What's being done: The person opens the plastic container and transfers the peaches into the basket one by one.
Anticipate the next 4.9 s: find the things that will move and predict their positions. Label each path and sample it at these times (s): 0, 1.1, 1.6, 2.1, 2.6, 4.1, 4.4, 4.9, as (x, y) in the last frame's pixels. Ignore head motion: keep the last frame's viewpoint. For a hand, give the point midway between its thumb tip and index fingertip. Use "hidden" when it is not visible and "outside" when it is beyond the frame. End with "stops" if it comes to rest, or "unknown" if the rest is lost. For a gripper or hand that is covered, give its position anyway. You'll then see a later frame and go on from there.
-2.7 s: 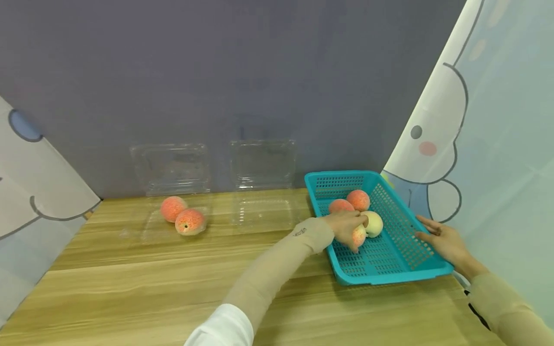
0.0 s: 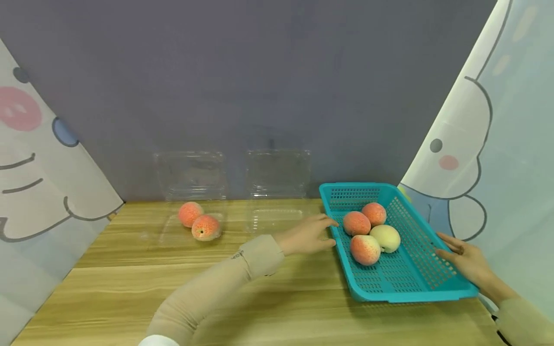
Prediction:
pinkish-red peach: (191, 214) (191, 214) (191, 214) (192, 217) (191, 218) (188, 211) (193, 209) (205, 205)
left hand: (340, 237) (220, 207) (196, 202) (198, 212) (194, 221) (192, 206) (199, 206) (212, 205)

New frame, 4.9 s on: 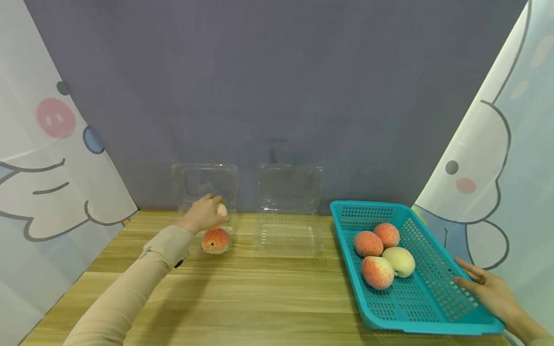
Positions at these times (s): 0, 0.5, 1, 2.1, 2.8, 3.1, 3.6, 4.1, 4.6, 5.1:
pinkish-red peach: (216, 213) (237, 218) (265, 226) (368, 266) (386, 290) (388, 292) stops
left hand: (222, 214) (245, 221) (276, 228) (383, 274) (406, 312) (408, 313) (406, 313) (406, 311) (413, 308) (407, 294)

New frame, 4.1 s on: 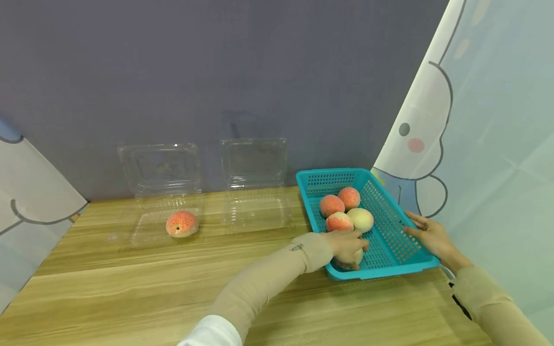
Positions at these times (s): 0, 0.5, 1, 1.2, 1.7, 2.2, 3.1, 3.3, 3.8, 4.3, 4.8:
left hand: (367, 266) (372, 263) (367, 252) (360, 246) (325, 229) (263, 224) (182, 214) (178, 216) (181, 221) (186, 221) (187, 222)

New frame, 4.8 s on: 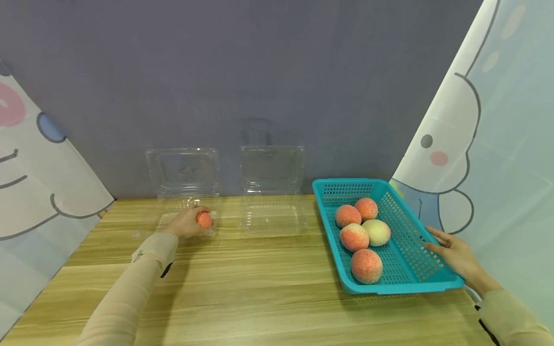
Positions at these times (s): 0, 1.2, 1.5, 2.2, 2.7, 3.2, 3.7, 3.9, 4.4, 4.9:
orange-red peach with dark stem spot: (199, 222) (193, 222) (192, 220) (196, 213) (206, 213) (227, 215) (245, 220) (253, 222) (287, 226) (336, 236)
left hand: (204, 223) (199, 222) (197, 221) (202, 216) (213, 217) (233, 220) (254, 227) (262, 228) (296, 232) (347, 245)

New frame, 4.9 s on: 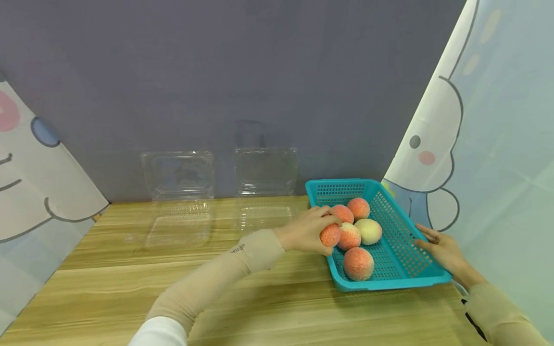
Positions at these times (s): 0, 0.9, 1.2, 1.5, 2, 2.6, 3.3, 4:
orange-red peach with dark stem spot: (328, 234) (392, 240) (398, 245) (396, 247) (386, 252) (381, 257) stops
left hand: (338, 242) (408, 253) (415, 259) (412, 259) (402, 267) (397, 270) (399, 270) (406, 243)

